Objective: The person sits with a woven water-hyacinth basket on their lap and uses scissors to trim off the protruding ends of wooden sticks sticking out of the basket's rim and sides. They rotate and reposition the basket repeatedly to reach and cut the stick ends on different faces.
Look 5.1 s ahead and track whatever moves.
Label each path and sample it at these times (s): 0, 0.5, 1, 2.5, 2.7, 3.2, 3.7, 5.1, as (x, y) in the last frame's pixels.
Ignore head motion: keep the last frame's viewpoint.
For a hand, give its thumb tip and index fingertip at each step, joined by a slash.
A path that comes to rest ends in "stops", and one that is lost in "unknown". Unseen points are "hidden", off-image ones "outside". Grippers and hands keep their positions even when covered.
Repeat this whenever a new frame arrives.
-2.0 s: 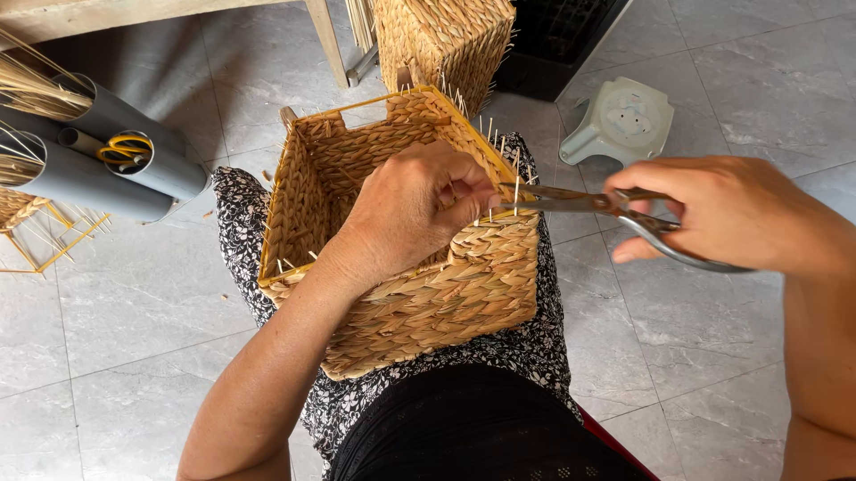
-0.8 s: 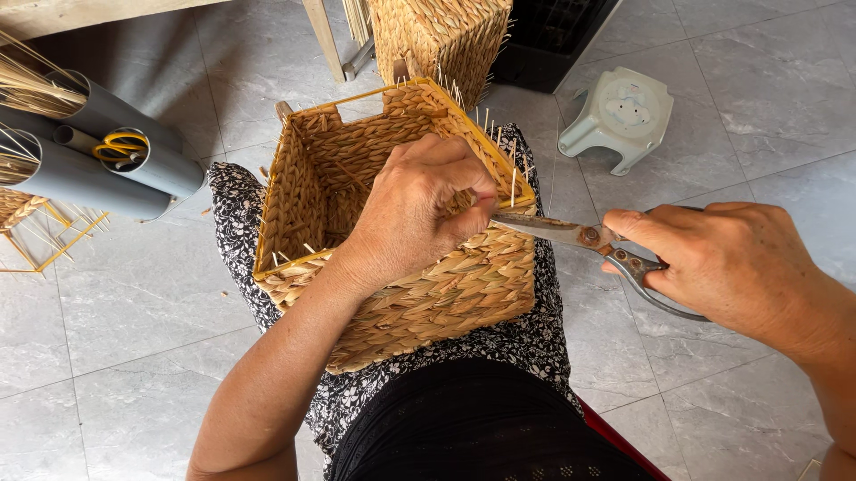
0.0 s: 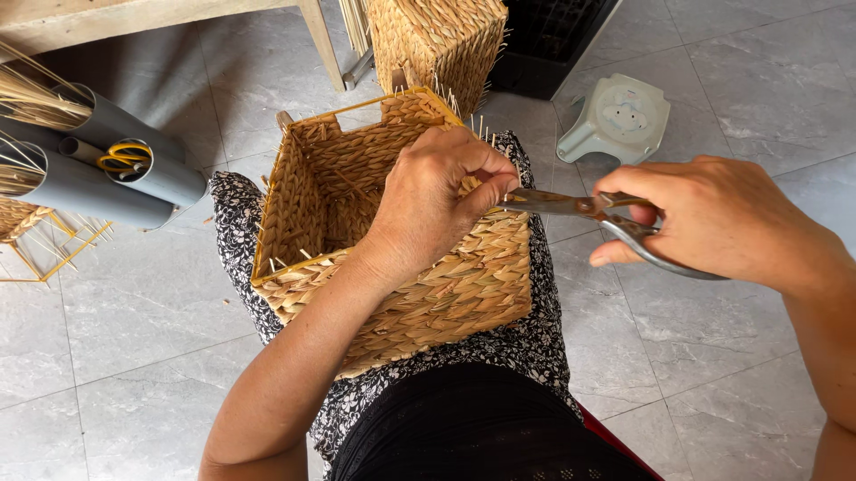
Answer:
woven water-hyacinth basket with yellow rim: (393, 232) (395, 232) (397, 234) (397, 234) (398, 233) (403, 233) (404, 229) (417, 225)
large metal scissors: (597, 210) (590, 206) (569, 203) (593, 200) (574, 269) (532, 305) (514, 280) (578, 256)
left hand: (512, 184)/(508, 178) (501, 171)/(498, 169) (381, 180)/(384, 165) (392, 182)/(399, 166) (449, 218)/(448, 213) (481, 233)/(460, 236) (480, 223)/(459, 215) (459, 288)/(447, 277)
right hand: (602, 267)/(611, 205) (588, 262)/(598, 211) (578, 264)/(574, 191) (566, 237)/(573, 184) (541, 254)/(554, 226) (539, 280)/(522, 267) (531, 263)/(509, 246) (547, 291)/(578, 238)

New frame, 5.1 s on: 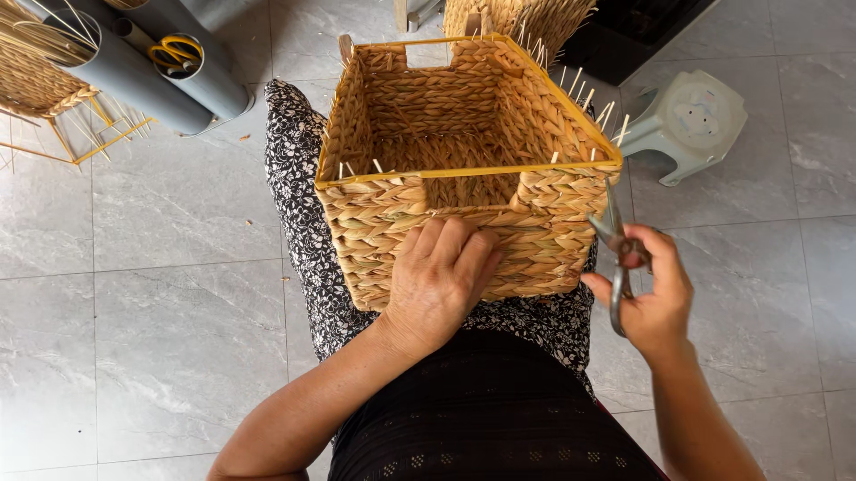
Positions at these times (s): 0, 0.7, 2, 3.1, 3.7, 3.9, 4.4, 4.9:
woven water-hyacinth basket with yellow rim: (465, 180) (458, 177) (493, 166) (485, 172) (468, 168) (462, 159) (463, 159) (475, 161)
large metal scissors: (621, 249) (590, 256) (629, 219) (618, 221) (607, 204) (610, 186) (612, 189) (623, 197)
left hand: (496, 253)/(489, 238) (504, 242)/(495, 234) (427, 134)/(409, 145) (374, 143)/(366, 147) (342, 91)/(333, 137) (311, 50)/(329, 98) (306, 57)/(316, 57) (315, 133)/(294, 97)
right hand: (578, 278)/(626, 230) (613, 272)/(595, 237) (595, 238)/(614, 214) (584, 242)/(602, 215) (574, 222)/(590, 194) (575, 204)/(590, 178) (578, 207)/(588, 185) (591, 214)/(602, 191)

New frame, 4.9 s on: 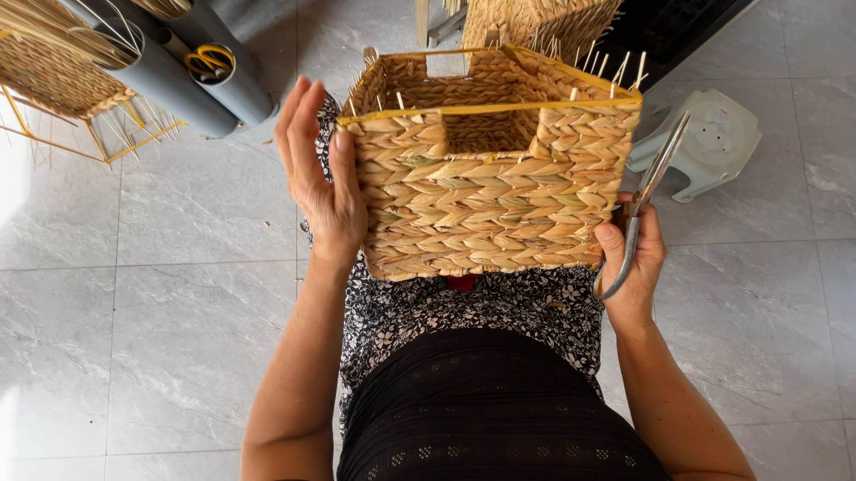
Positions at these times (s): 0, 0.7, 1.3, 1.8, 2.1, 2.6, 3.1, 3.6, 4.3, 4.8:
woven water-hyacinth basket with yellow rim: (490, 167) (507, 161) (500, 157) (505, 157) (502, 157) (501, 159) (494, 165) (475, 166) (463, 165) (466, 161)
large metal scissors: (635, 207) (588, 272) (546, 271) (569, 270) (550, 275) (509, 274) (546, 281) (597, 258) (589, 263) (585, 264)
left hand: (339, 134)/(322, 99) (418, 270)/(404, 260) (441, 277)/(428, 267) (400, 269)/(398, 256) (439, 267)/(433, 257) (425, 266)/(419, 262) (334, 245)/(335, 230) (490, 238)/(508, 213) (505, 227)/(500, 206) (472, 219)/(468, 216)
right hand: (603, 223)/(614, 201) (575, 302)/(598, 248) (575, 298)/(538, 250) (575, 301)/(566, 247) (578, 301)/(546, 254) (541, 305)/(504, 261) (554, 303)/(546, 253) (578, 286)/(610, 236) (560, 280)/(599, 235) (557, 287)/(590, 236)

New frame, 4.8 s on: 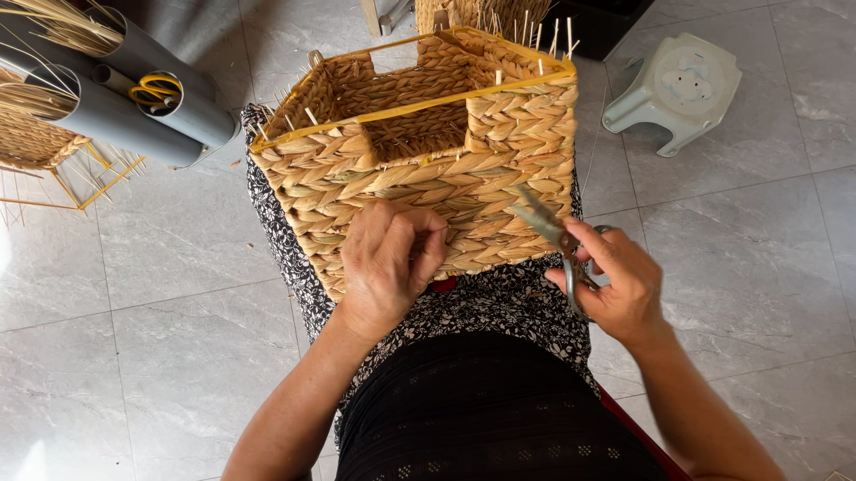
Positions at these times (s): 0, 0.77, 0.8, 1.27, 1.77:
woven water-hyacinth basket with yellow rim: (423, 163) (433, 163) (433, 163) (411, 160) (394, 47)
large metal scissors: (567, 246) (525, 252) (541, 249) (578, 197) (568, 31)
left hand: (439, 222)/(433, 221) (398, 210)/(397, 212) (384, 210)/(386, 209) (321, 174)/(305, 138) unknown
right hand: (543, 272)/(567, 217) (540, 274)/(531, 223) (539, 270)/(539, 219) (552, 225)/(564, 180) (537, 4)/(530, 1)

